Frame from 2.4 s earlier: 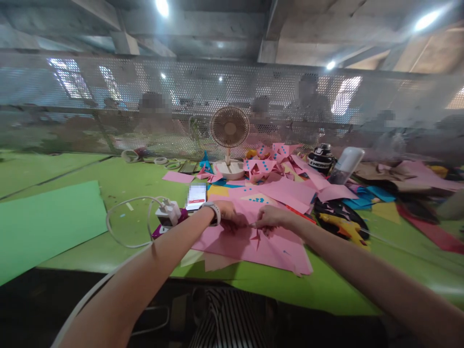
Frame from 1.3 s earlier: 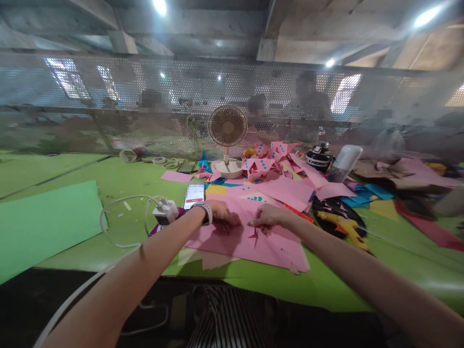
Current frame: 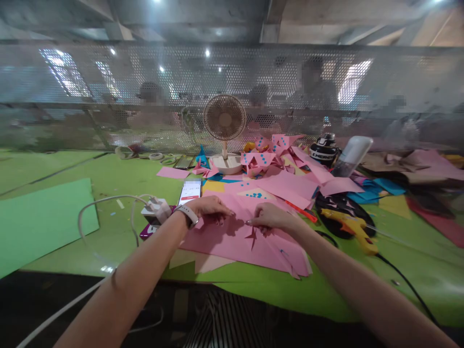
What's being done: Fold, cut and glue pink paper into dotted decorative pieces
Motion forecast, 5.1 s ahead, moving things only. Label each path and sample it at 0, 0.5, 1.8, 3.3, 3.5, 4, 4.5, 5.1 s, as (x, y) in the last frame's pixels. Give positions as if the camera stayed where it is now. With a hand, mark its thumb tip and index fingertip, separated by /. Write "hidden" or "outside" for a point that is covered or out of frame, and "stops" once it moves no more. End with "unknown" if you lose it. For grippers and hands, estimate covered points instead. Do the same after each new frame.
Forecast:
folded pink paper piece: (249, 220) (249, 213) (248, 210) (232, 195) (231, 195) (231, 193) stops
left hand: (236, 217)/(226, 221) (242, 203)/(232, 213) (244, 204)/(241, 208) (239, 196)/(238, 201) (239, 196)/(240, 197) (237, 193)/(238, 198) (236, 192)/(237, 194) (237, 192)/(240, 194)
right hand: (245, 224)/(256, 222) (252, 221)/(260, 218) (252, 211)/(249, 209) (244, 219)/(238, 216) (244, 212)/(242, 218) (247, 205)/(250, 211) stops

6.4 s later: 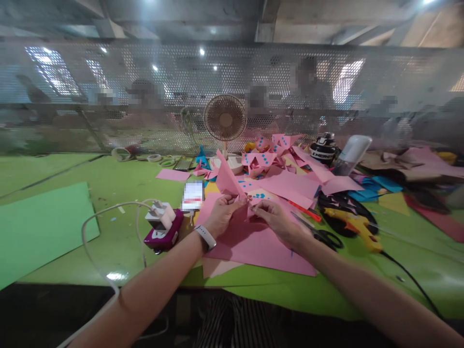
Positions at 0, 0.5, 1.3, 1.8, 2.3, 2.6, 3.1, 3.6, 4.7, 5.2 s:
right hand: (251, 209)/(255, 214) (252, 208)/(255, 211) (248, 211)/(249, 222) (249, 213)/(248, 225) (247, 212)/(248, 225) (248, 214)/(248, 225) (249, 216)/(248, 225) (248, 215)/(248, 225) (248, 214)/(248, 225) (245, 221)/(247, 228)

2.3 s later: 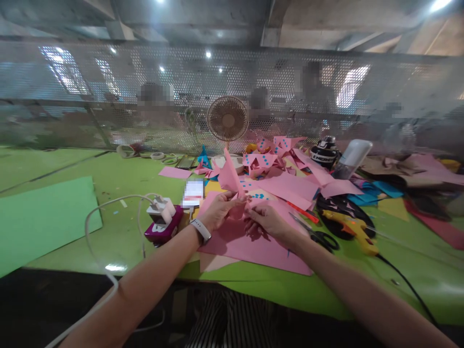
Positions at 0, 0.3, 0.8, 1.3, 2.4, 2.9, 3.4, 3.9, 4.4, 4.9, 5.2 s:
folded pink paper piece: (234, 187) (232, 185) (232, 186) (232, 187) (230, 188) (230, 189) (229, 189) (247, 180) (261, 184) (252, 192) (249, 189)
left hand: (246, 200)/(247, 198) (248, 203)/(245, 203) (249, 202)/(247, 204) (248, 201)/(249, 206) (247, 199)/(249, 204) (246, 198)/(245, 203) (246, 199)/(245, 202) (250, 201)/(250, 201) (253, 210)/(247, 216) (241, 205)/(238, 209) (230, 202)/(229, 202)
right hand: (245, 210)/(245, 222) (246, 212)/(246, 223) (247, 214)/(246, 223) (246, 213)/(245, 223) (245, 211)/(246, 223) (243, 218)/(245, 225) (248, 211)/(244, 222) (255, 203)/(257, 215) (260, 199)/(265, 211) (266, 191)/(261, 207) (267, 193)/(264, 199)

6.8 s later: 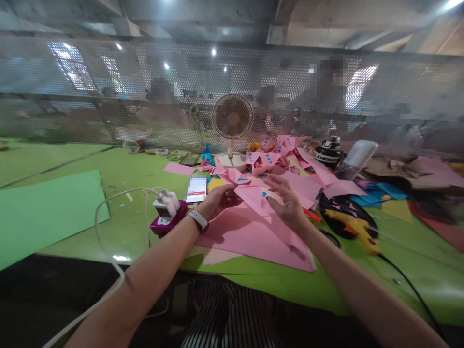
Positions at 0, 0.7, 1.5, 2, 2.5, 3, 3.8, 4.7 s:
folded pink paper piece: (251, 195) (249, 194) (247, 188) (247, 187) stops
left hand: (236, 186)/(235, 189) (244, 192)/(244, 196) (246, 191)/(249, 195) (245, 190)/(248, 194) (246, 190)/(249, 192) (246, 188)/(251, 197) (255, 201)/(257, 199) (252, 196)/(253, 196)
right hand: (270, 196)/(266, 182) (257, 218)/(238, 212) (254, 208)/(250, 204) (254, 207)/(252, 203) (255, 205)/(257, 207) (256, 204)/(258, 209) unknown

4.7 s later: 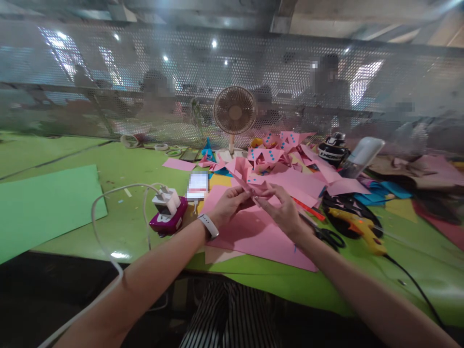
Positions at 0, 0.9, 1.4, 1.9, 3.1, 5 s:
folded pink paper piece: (249, 181) (247, 180) (248, 181) (250, 185) (260, 176) (252, 197)
left hand: (255, 193)/(256, 193) (254, 192)/(254, 193) (252, 191)/(252, 192) (263, 200)/(261, 210) (252, 190)/(246, 179) (240, 183)/(236, 202)
right hand: (261, 199)/(264, 198) (261, 197)/(252, 205) (263, 196)/(266, 207) (263, 196)/(268, 206) (263, 196)/(263, 205) (266, 209)/(272, 215)

